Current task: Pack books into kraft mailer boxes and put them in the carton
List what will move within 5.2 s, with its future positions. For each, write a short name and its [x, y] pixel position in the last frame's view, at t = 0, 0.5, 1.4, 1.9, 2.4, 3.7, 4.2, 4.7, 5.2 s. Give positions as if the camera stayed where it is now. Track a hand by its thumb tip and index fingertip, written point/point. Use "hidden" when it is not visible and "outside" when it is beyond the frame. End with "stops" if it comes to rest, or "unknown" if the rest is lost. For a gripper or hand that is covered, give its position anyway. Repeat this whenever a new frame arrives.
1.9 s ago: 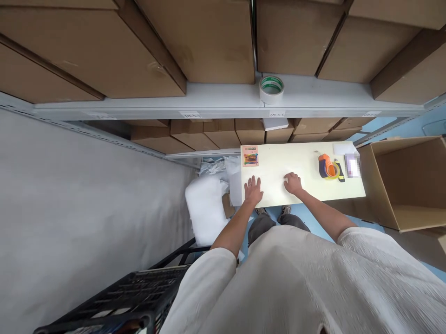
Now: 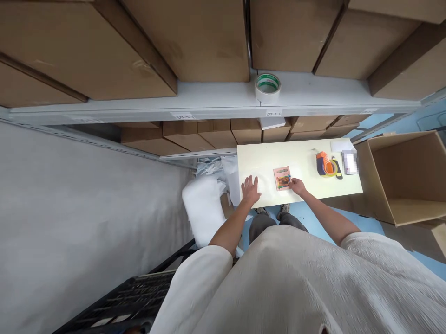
small pink book: [282, 178] [281, 175] [280, 176] [279, 175] [278, 176] [286, 174] [287, 176] [300, 171] [287, 175]
translucent wrapping sheet: [270, 189] [291, 187] [284, 175] [280, 176] [280, 177] [287, 175] [288, 176] [297, 172] [285, 175]
left hand: [259, 194]/[257, 178] [285, 192]/[291, 180] [276, 184]/[276, 171] [273, 187]/[276, 177] [276, 192]/[279, 181] [280, 181]/[279, 177] [283, 186]/[282, 177] [283, 184]/[285, 177] [276, 188]/[279, 183]
right hand: [288, 183]/[289, 184] [298, 180]/[301, 177] [287, 182]/[287, 176] [282, 189]/[277, 181] [286, 183]/[286, 181] [294, 181]/[292, 178] [294, 179]/[295, 175] [303, 174]/[305, 171] [287, 177]/[290, 176]

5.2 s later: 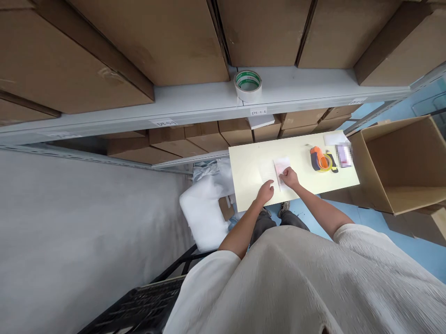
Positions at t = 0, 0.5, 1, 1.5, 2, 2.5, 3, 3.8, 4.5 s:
black and yellow utility knife: [332, 162] [332, 162] [332, 162] [331, 159] [343, 155] [327, 156] [293, 172] [262, 168] [267, 189]
left hand: [272, 187]/[275, 181] [281, 186]/[285, 181] [299, 183]/[301, 178] [302, 182]/[304, 178] [304, 181]/[306, 177] [296, 182]/[298, 177] [272, 189]/[275, 184] [252, 195]/[253, 186] [250, 196]/[253, 185]
right hand: [282, 175]/[285, 174] [315, 176]/[313, 175] [330, 170]/[329, 164] [328, 167]/[327, 164] [336, 163]/[340, 160] [324, 158]/[321, 159] [293, 175]/[292, 176] [264, 171]/[266, 171] [272, 190]/[273, 191]

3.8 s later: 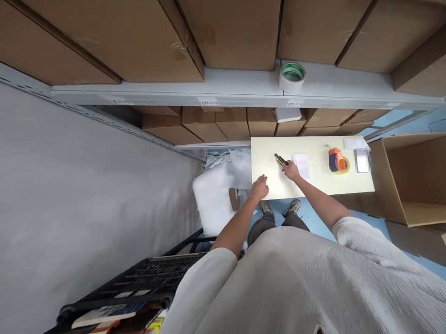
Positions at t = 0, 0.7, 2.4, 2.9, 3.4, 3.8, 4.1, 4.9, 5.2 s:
small pink book: [302, 167] [302, 167] [302, 168] [302, 166] [302, 166] [302, 166] [302, 167] [295, 164] [288, 168]
translucent wrapping sheet: [300, 167] [300, 167] [301, 168] [301, 167] [300, 166] [301, 166] [301, 167] [294, 164] [287, 168]
black and yellow utility knife: [282, 161] [285, 181] hidden [349, 164] [343, 164] [349, 163] stops
left hand: [266, 187]/[268, 178] [265, 187]/[268, 177] [295, 177]/[297, 170] [300, 177]/[302, 171] [300, 177]/[301, 171] [300, 177]/[301, 171] [298, 178]/[300, 171] [294, 174]/[292, 171] [284, 174]/[281, 167]
right hand: [282, 164]/[283, 165] [287, 184]/[289, 185] unknown

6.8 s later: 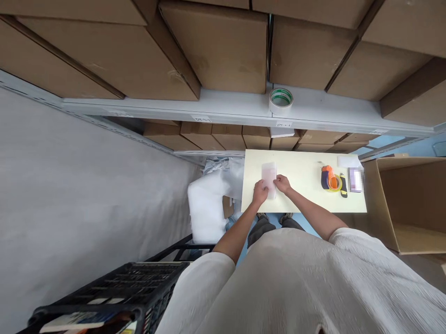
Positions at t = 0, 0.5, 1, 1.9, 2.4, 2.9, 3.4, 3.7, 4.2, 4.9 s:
small pink book: [269, 179] [252, 171] [253, 166] [253, 167] [259, 166] stops
translucent wrapping sheet: [269, 179] [252, 171] [253, 166] [253, 167] [259, 166] stops
left hand: [266, 188]/[265, 180] [248, 181]/[248, 173] [252, 183]/[253, 175] [257, 186]/[256, 177] [269, 204]/[264, 193] [248, 246]/[238, 237] outside outside outside outside
right hand: [275, 182]/[275, 182] [259, 173]/[259, 173] [260, 168]/[259, 167] [268, 175]/[267, 173] [280, 189]/[276, 188] [253, 225]/[249, 226] outside outside outside outside

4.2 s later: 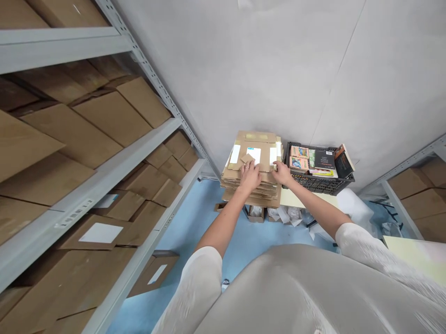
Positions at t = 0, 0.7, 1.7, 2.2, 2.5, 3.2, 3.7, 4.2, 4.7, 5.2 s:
kraft mailer box with white labels: [254, 154] [255, 153] [340, 178] [430, 251] outside outside [445, 297] [439, 295] [428, 292] [427, 292]
left hand: [260, 175]/[261, 165] [260, 174]/[262, 166] [339, 209]/[347, 194] [413, 279]/[430, 264] [442, 300]/outside [438, 287]/outside [425, 293]/[431, 298] [436, 285]/[438, 288] [437, 279]/[445, 286] [432, 276]/outside
right hand: [272, 171]/[272, 164] [274, 166]/[272, 159] [369, 209]/[367, 195] outside outside outside outside [443, 329]/[435, 317] [420, 304]/[421, 306] [426, 305]/[427, 308]

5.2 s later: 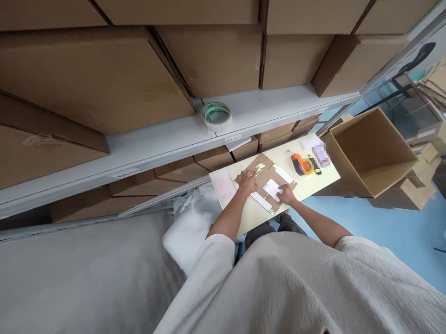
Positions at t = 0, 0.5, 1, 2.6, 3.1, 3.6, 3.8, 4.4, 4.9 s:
kraft mailer box with white labels: [266, 184] [268, 182] [267, 177] [268, 180] [262, 168] [264, 172] [263, 174] [264, 176] [265, 178]
left hand: [256, 186]/[256, 173] [257, 191]/[252, 180] [260, 195]/[252, 186] [252, 181]/[247, 177] [240, 176]/[226, 172] [246, 178]/[232, 165] [248, 182]/[238, 166] [244, 192]/[236, 168] [252, 184]/[244, 173]
right hand: [278, 193]/[278, 188] [282, 184]/[279, 180] [279, 174]/[275, 169] unknown

